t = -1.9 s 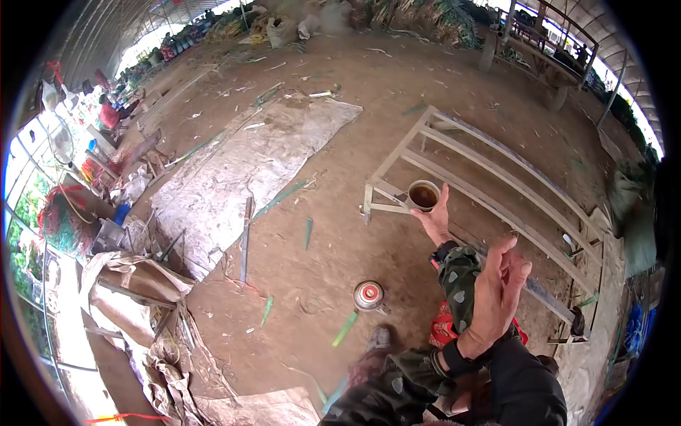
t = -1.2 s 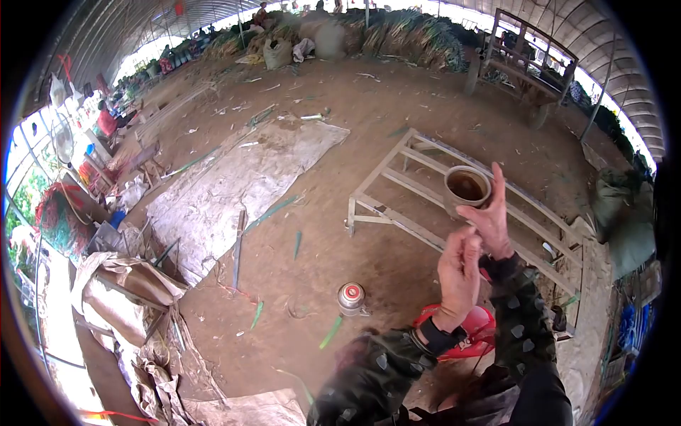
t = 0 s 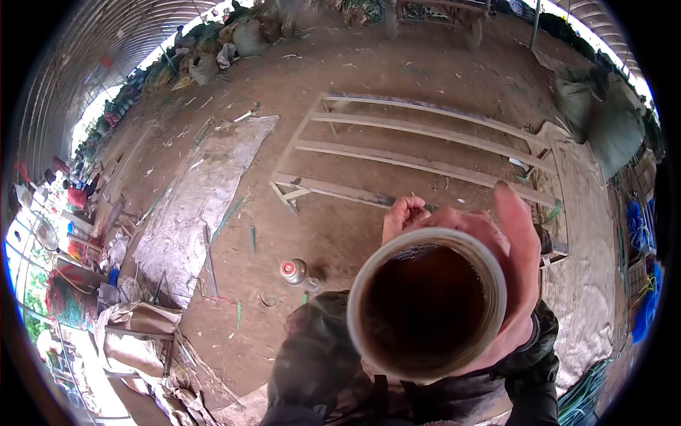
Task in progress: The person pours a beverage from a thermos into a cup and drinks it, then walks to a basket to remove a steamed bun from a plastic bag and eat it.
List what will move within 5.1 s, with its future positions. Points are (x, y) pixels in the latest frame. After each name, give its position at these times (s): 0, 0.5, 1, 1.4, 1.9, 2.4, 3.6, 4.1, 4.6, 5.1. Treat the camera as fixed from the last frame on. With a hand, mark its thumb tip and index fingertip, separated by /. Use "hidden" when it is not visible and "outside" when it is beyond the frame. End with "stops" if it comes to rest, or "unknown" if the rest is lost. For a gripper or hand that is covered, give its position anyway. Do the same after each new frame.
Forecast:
plastic cup: (427, 304) (428, 341) (437, 321) (468, 308) (510, 292) (528, 289) (540, 290) (559, 268) (543, 272) (561, 269)
left hand: (426, 213)/(421, 204) (424, 209)/(424, 209) (422, 205)/(425, 210) (424, 206)/(426, 212) (427, 208)/(429, 214) (432, 210)/(433, 217) (436, 214)/(440, 222) (436, 214)/(439, 222) (431, 216)/(432, 222) (440, 226)/(438, 231)
right hand: (471, 319)/(505, 182) (493, 247)/(501, 192) (452, 306)/(516, 216) (485, 298)/(547, 209) (515, 272)/(566, 184) (568, 320)/(638, 244) (585, 318)/(650, 257) (601, 318)/(637, 225) (614, 220)/(593, 149) (607, 236)/(605, 154)

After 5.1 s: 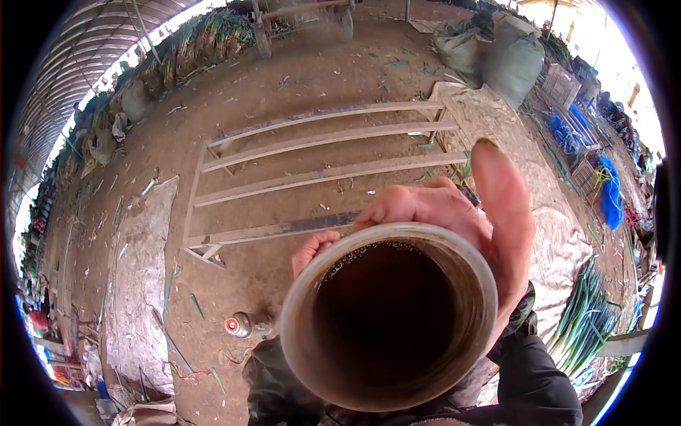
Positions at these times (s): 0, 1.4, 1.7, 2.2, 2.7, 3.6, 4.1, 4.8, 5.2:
plastic cup: (388, 316) (401, 334) (398, 337) (392, 343) (401, 340) (425, 333) (423, 330) (398, 322) (398, 334)
left hand: (334, 241)/(335, 246) (361, 253)/(363, 250) (362, 252)/(364, 251) (363, 253)/(364, 254) (364, 253)/(364, 255) (365, 254)/(364, 256) (364, 255)/(364, 256) (362, 260)/(364, 257) (362, 261)/(365, 259)
right hand: (474, 239)/(444, 113) (491, 268)/(422, 191) (501, 256)/(415, 194) (524, 349)/(438, 289) (534, 365)/(547, 303) (519, 331)/(503, 310) (556, 302)/(481, 287) (558, 241)/(433, 261) (562, 253)/(422, 273)

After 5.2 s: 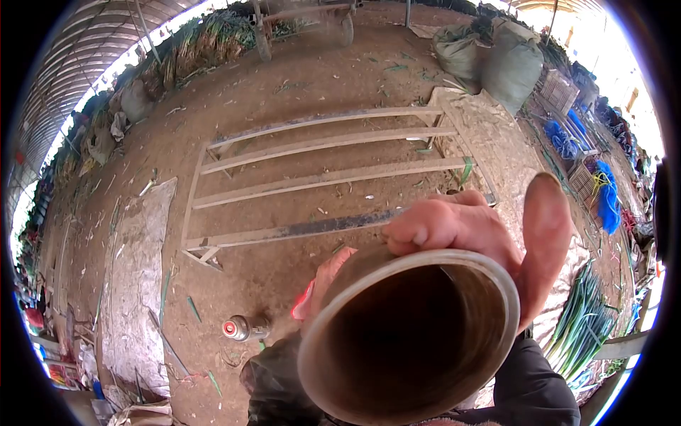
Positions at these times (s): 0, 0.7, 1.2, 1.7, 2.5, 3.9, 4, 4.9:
plastic cup: (408, 335) (413, 347) (421, 354) (424, 355) (408, 311) (405, 345) (406, 351) (410, 354)
right hand: (562, 256)/(430, 276) (583, 290)/(425, 300) (568, 325)/(498, 280) (551, 364)/(588, 312) (490, 264)/(523, 127) (447, 329)/(554, 206) (463, 342)/(574, 232) (529, 359)/(534, 321)

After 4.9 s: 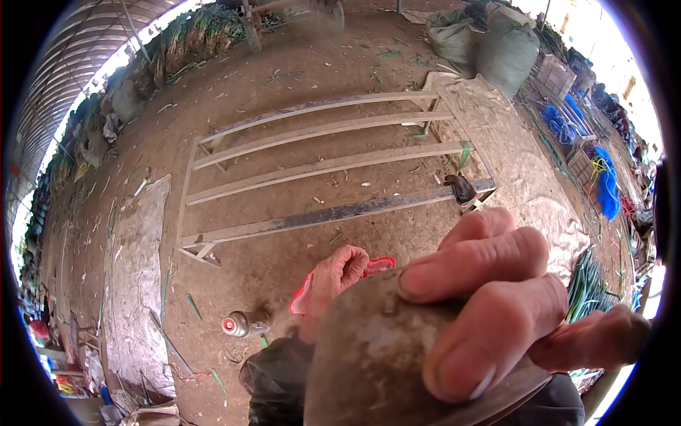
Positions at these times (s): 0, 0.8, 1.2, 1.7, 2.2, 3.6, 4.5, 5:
plastic cup: (413, 357) (285, 206) (253, 202) (215, 226) stops
left hand: (365, 264)/(365, 260) (318, 269)/(321, 263) (283, 281)/(282, 275) (260, 276)/(254, 271) (254, 280)/(247, 274) (284, 409)/(271, 390) (245, 380)/(241, 367) (254, 395)/(249, 388)
right hand: (549, 385)/(560, 342) (272, 263)/(298, 141) (251, 227)/(249, 179) (212, 245)/(212, 206) (212, 249)/(212, 208) (484, 336)/(482, 311) (404, 309)/(396, 291) (407, 320)/(399, 306)

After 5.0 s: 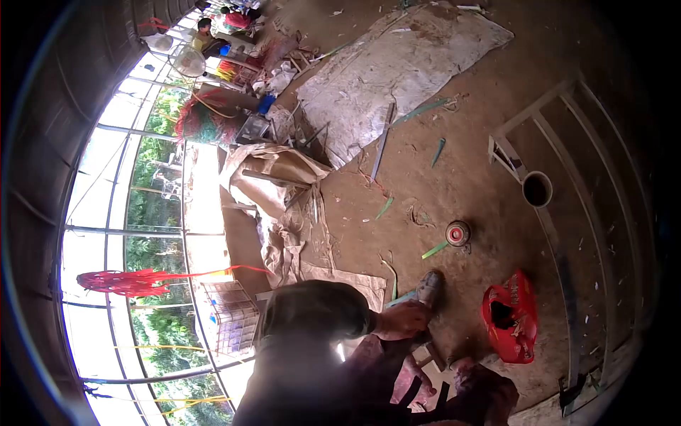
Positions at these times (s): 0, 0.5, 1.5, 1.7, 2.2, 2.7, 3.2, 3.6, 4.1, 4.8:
plastic bag of steamed buns: hidden hidden hidden hidden (162, 43) (162, 43) (162, 43) (161, 44) (165, 35) (156, 29)
left hand: (418, 333)/(422, 328) (336, 373)/(343, 362) (189, 260)/(201, 259) (197, 256)/(206, 260) (207, 196)/(216, 203) (176, 124)/(185, 125) (178, 108)/(182, 111) (169, 86)/(171, 90) (162, 77)/(163, 78) (149, 36)/(148, 37)
right hand: (484, 398)/(495, 388) (422, 423)/(433, 412) (370, 373)/(392, 373) (351, 281)/(368, 292) (369, 41)/(373, 53) (187, 16)/(193, 15) (151, 45)/(153, 39) (149, 43)/(150, 39) (152, 31)/(151, 32) (144, 28)/(140, 30)

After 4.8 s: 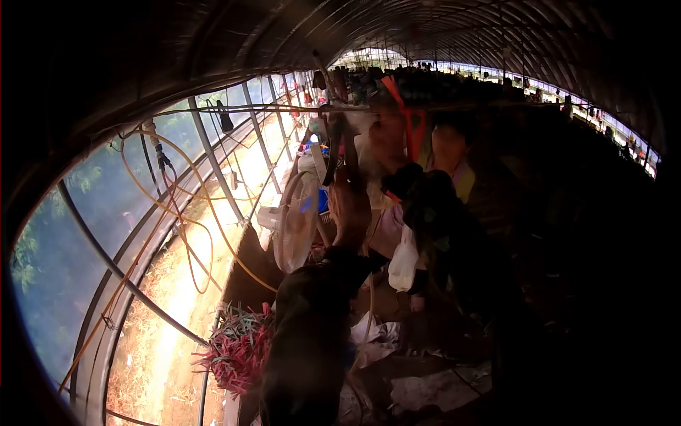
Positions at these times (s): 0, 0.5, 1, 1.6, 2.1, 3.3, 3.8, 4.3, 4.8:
plastic bag of steamed buns: (372, 160) (364, 118) (354, 140) (358, 248) (393, 369) outside hidden hidden hidden
left hand: (359, 176)/(349, 166) (335, 198)/(335, 174) (328, 208)/(328, 191) (326, 201)/(326, 189) (364, 370)/(344, 337) unknown
right hand: (371, 117)/(360, 103) (365, 76)/(362, 72) (359, 118)/(360, 107) (357, 228)/(352, 219) (382, 367)/(375, 359) unknown

